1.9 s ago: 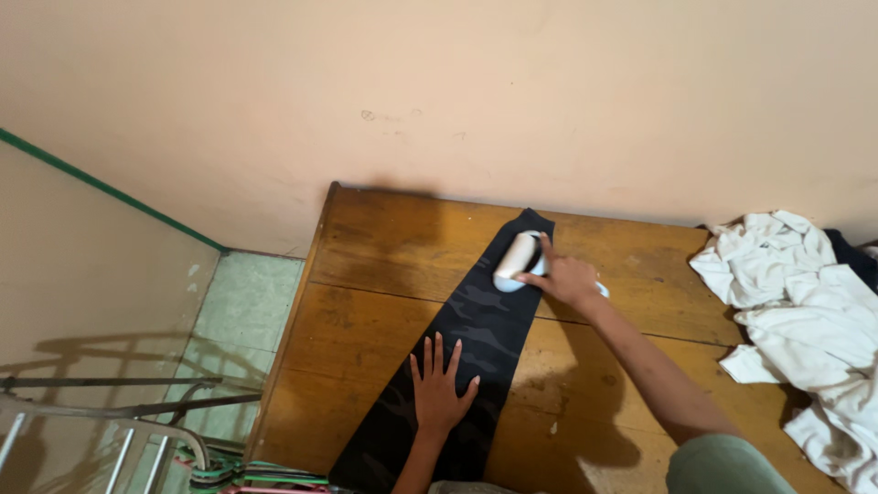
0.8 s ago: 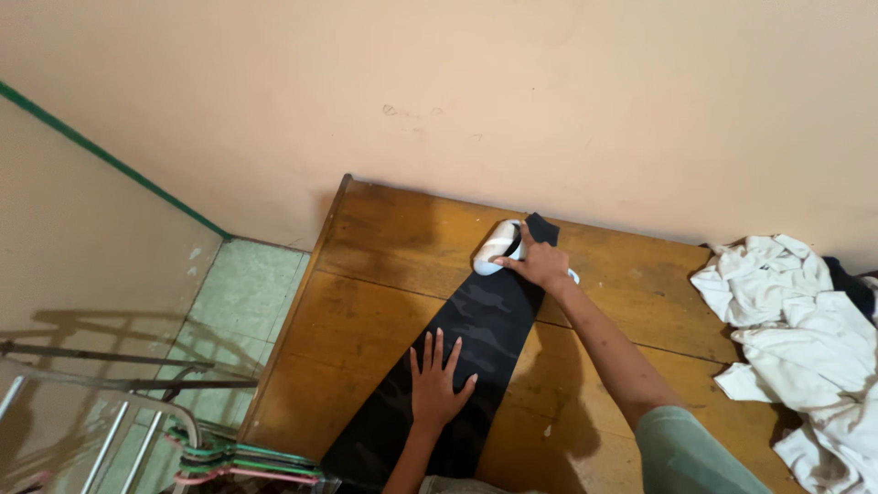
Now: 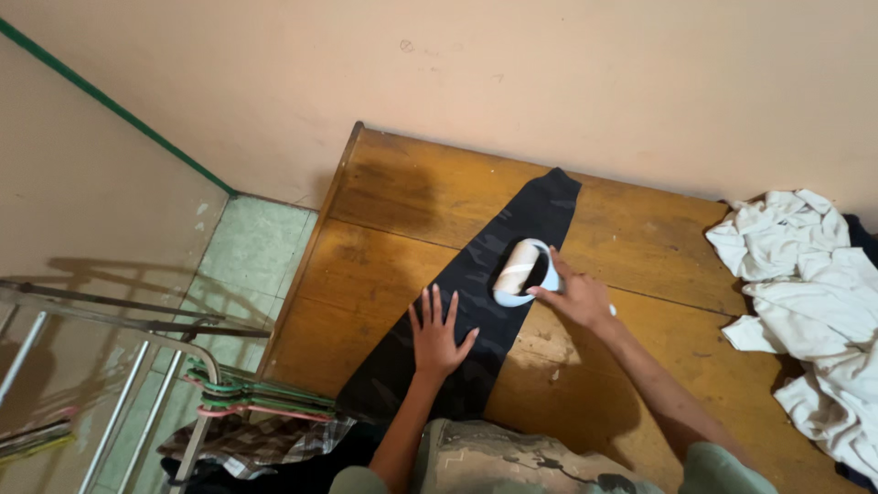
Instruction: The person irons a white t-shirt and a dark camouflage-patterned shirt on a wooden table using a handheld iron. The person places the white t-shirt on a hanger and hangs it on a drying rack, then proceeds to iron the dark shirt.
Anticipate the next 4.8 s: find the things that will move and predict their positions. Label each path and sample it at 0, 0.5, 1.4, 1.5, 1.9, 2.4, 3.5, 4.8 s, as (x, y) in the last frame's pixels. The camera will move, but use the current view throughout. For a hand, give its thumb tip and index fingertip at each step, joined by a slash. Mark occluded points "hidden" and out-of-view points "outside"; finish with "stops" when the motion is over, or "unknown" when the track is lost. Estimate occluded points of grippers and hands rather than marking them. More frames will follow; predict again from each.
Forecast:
light blue lint roller: (524, 273) (517, 279) (528, 276) (535, 277) (481, 283) (541, 253) (520, 263) (465, 292)
left hand: (476, 328)/(454, 292) (480, 325)/(462, 278) (459, 330)/(432, 298) (459, 332)/(432, 300) (462, 319)/(433, 287) (452, 330)/(424, 302) (445, 330)/(420, 305) (437, 332)/(415, 305)
right hand: (530, 294)/(554, 248) (524, 301)/(543, 250) (537, 293)/(537, 241) (548, 294)/(543, 244) (499, 298)/(477, 246) (561, 266)/(539, 221) (535, 276)/(510, 230) (480, 308)/(455, 258)

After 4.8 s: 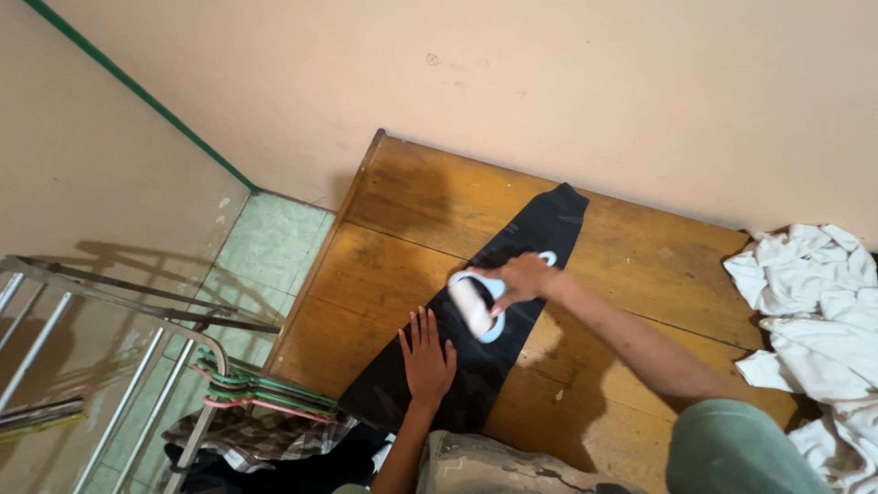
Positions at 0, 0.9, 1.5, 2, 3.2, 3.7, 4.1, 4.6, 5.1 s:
light blue lint roller: (479, 303) (515, 292) (519, 266) (534, 235) (474, 276) (518, 273) (517, 271) (503, 274) (516, 267)
left hand: (448, 341)/(428, 312) (467, 386)/(449, 344) (478, 362)/(458, 322) (492, 331)/(473, 292) (460, 329)/(436, 298) stops
right hand: (493, 320)/(472, 268) (538, 305)/(539, 285) (541, 283)/(541, 268) (554, 249)/(558, 229) (496, 304)/(491, 262) (526, 259)/(540, 259) (522, 257)/(535, 255) (510, 257)/(525, 258) (522, 249)/(535, 248)

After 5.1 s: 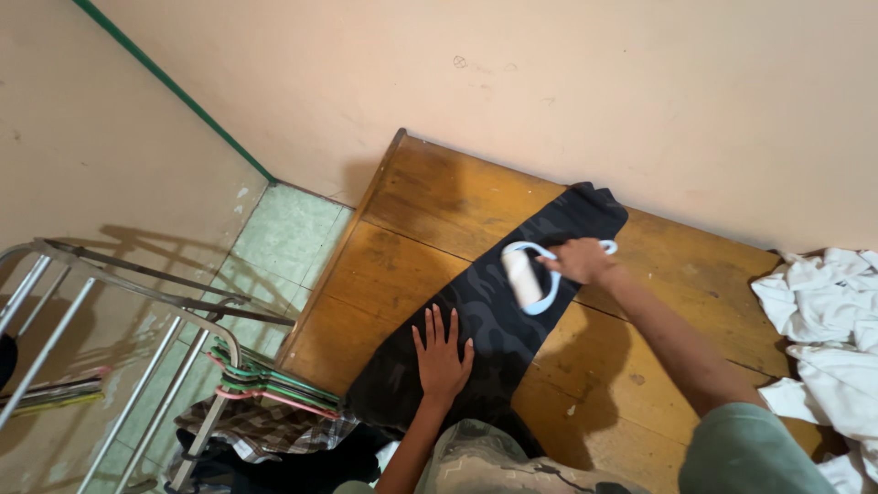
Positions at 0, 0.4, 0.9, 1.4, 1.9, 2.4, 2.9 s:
light blue lint roller: (531, 277) (494, 288) (554, 268) (502, 279) (533, 271) (520, 274) (560, 266)
left hand: (468, 340)/(452, 310) (468, 341)/(451, 310) (468, 340)/(452, 310) (467, 339)/(451, 309) (468, 340)/(451, 310) (466, 342)/(450, 311) (464, 357)/(446, 326)
right hand: (538, 260)/(551, 259) (502, 271)/(518, 275) (564, 253)/(576, 259) (512, 262)/(530, 268) (541, 254)/(564, 265) (530, 258)/(547, 268) (573, 263)/(594, 277)

